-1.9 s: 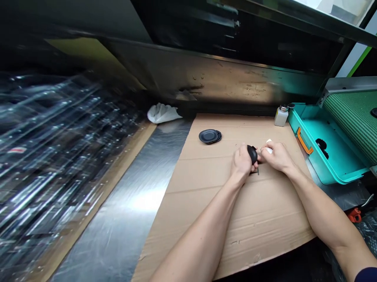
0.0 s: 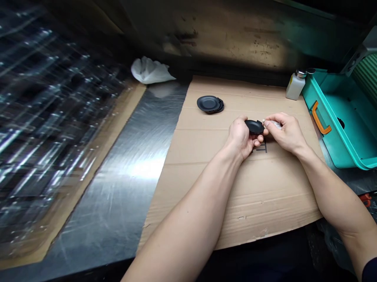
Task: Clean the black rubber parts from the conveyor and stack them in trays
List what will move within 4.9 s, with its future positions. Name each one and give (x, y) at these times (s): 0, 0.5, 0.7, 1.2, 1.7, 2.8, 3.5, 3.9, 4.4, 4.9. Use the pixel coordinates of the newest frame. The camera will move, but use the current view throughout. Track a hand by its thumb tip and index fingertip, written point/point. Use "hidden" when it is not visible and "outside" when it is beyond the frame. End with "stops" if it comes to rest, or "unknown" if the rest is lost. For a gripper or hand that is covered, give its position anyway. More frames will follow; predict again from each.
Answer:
black round rubber part: (254, 127) (265, 133) (266, 136) (263, 130) (248, 126) (265, 136) (266, 136) (244, 125) (247, 125) (261, 127)
small white wiping cloth: (274, 124) (274, 128) (274, 129) (273, 127) (279, 120) (274, 129) (279, 128) (284, 118) (281, 119) (273, 128)
left hand: (249, 117)/(263, 120) (259, 117)/(270, 135) (260, 120)/(270, 139) (256, 118)/(266, 133) (244, 120)/(258, 120) (259, 119)/(269, 138) (263, 122)/(271, 141) (238, 118)/(253, 119) (239, 115)/(255, 118) (257, 117)/(267, 113)
right hand: (266, 122)/(263, 123) (267, 126)/(267, 131) (267, 126)/(266, 131) (266, 127)/(266, 131) (271, 116)/(268, 119) (268, 129)/(265, 132) (271, 130)/(268, 134) (274, 117)/(269, 119) (274, 117)/(272, 119) (265, 127)/(260, 126)

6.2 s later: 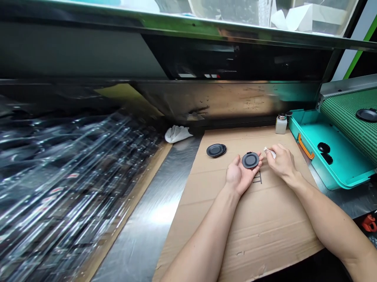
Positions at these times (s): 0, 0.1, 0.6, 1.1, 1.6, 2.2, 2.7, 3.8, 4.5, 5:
black round rubber part: (250, 161) (246, 159) (241, 156) (247, 159) (247, 159) (246, 156) (248, 154) (236, 157) (246, 156) (248, 166)
small white wiping cloth: (270, 153) (270, 154) (263, 183) stops
cream half-round sponge: hidden hidden (271, 149) (251, 157) (258, 156) (267, 152) (246, 158) (275, 146) stops
left hand: (240, 155)/(251, 151) (236, 155)/(248, 150) (233, 153)/(240, 148) (241, 153)/(252, 150) (241, 154)/(251, 151) (257, 164)/(265, 156) (245, 151)/(246, 145) (226, 153)/(235, 149) (258, 159)/(236, 139) (257, 167)/(248, 157)
right hand: (268, 151)/(268, 152) (267, 153)/(266, 155) (270, 154)/(270, 150) (253, 168)/(249, 164) (260, 165)/(257, 161) (268, 155)/(269, 146) (250, 161)/(249, 155) (273, 150)/(274, 146) stops

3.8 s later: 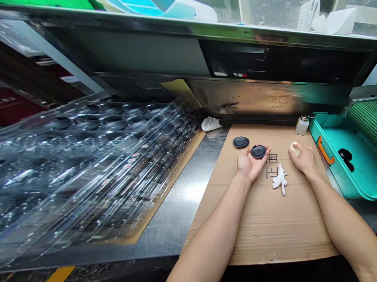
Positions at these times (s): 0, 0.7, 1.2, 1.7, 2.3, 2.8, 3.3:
black round rubber part: (258, 152) (268, 152) (267, 161) (240, 142) (261, 164) (264, 220) (266, 268)
small stack of black rubber parts: (241, 143) (241, 143) (241, 143) (243, 144) (260, 168) (263, 224) (267, 272)
left hand: (250, 147)/(259, 144) (278, 157)/(262, 135) (276, 164)/(268, 153) (240, 149)/(240, 134) (265, 180)/(265, 162) unknown
right hand: (291, 151)/(292, 147) (291, 151)/(292, 146) (291, 151)/(293, 147) (290, 153)/(290, 151) (292, 162)/(295, 155) (368, 237)/(368, 230) outside

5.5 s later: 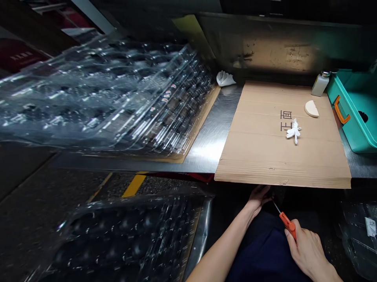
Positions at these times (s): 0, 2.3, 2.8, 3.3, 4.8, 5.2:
black round rubber part: (269, 193) (266, 201) (243, 149) (260, 138) (257, 142) (255, 141)
small stack of black rubber parts: (270, 196) (268, 205) (245, 150) (260, 142) stops
small white wiping cloth: (293, 131) (293, 131) (293, 131) (288, 122) (297, 122) (298, 121)
orange long-nozzle lighter: (287, 223) outside hidden hidden hidden hidden
left hand: (270, 186)/(269, 185) (273, 209)/(268, 183) (245, 145)/(245, 136) (255, 131)/(263, 130) (267, 156)/(255, 122) (262, 153)/(257, 132)
right hand: (289, 229)/(291, 232) (311, 148)/(314, 156) (291, 122)/(290, 119) (284, 125)/(283, 126) (295, 118)/(293, 119) (295, 117)/(295, 117)

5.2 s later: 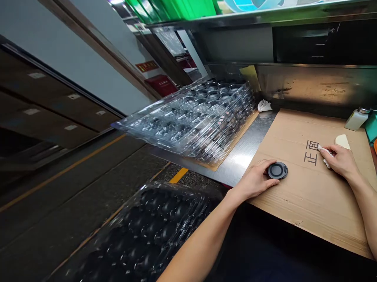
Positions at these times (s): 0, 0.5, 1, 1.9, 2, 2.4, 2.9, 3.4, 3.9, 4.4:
black round rubber part: (276, 169) (273, 165) (262, 165) (278, 169) (280, 171) (254, 143) (176, 91) (186, 95) (187, 96) hidden
small stack of black rubber parts: (279, 172) (280, 170) (280, 170) (282, 172) (283, 173) (256, 146) (178, 94) (188, 98) (188, 99) hidden
left hand: (280, 183)/(279, 161) (280, 173)/(278, 153) (252, 155)/(269, 159) (282, 179)/(288, 163) (284, 183)/(289, 163) (259, 152)/(268, 135) (184, 98)/(176, 89) (195, 102)/(189, 92) (196, 105)/(191, 96) unknown

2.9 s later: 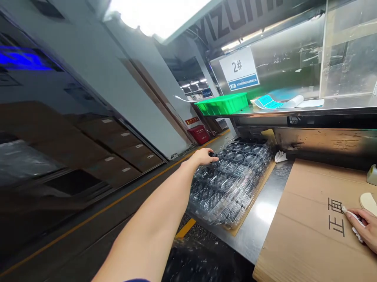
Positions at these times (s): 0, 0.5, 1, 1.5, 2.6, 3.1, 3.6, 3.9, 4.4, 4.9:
black round rubber part: (212, 154) (219, 157) (219, 158) hidden (223, 159) hidden hidden hidden hidden hidden
small stack of black rubber parts: (213, 157) (220, 159) (220, 160) hidden (224, 162) hidden hidden hidden hidden hidden
small white wiping cloth: (353, 222) (352, 221) (351, 221) (350, 220) (351, 219) (351, 219) (352, 218) (352, 219) (350, 218) (352, 213)
left hand: (217, 159)/(212, 152) (225, 163)/(221, 153) (226, 164)/(222, 156) unknown
right hand: (347, 215)/(346, 212) (347, 215)/(346, 212) (347, 215)/(345, 212) (347, 214)/(345, 212) (347, 214)/(345, 211) (347, 214)/(345, 211) (348, 214)/(346, 211) (348, 214)/(346, 212) (346, 213)/(345, 212) (353, 209)/(351, 208)

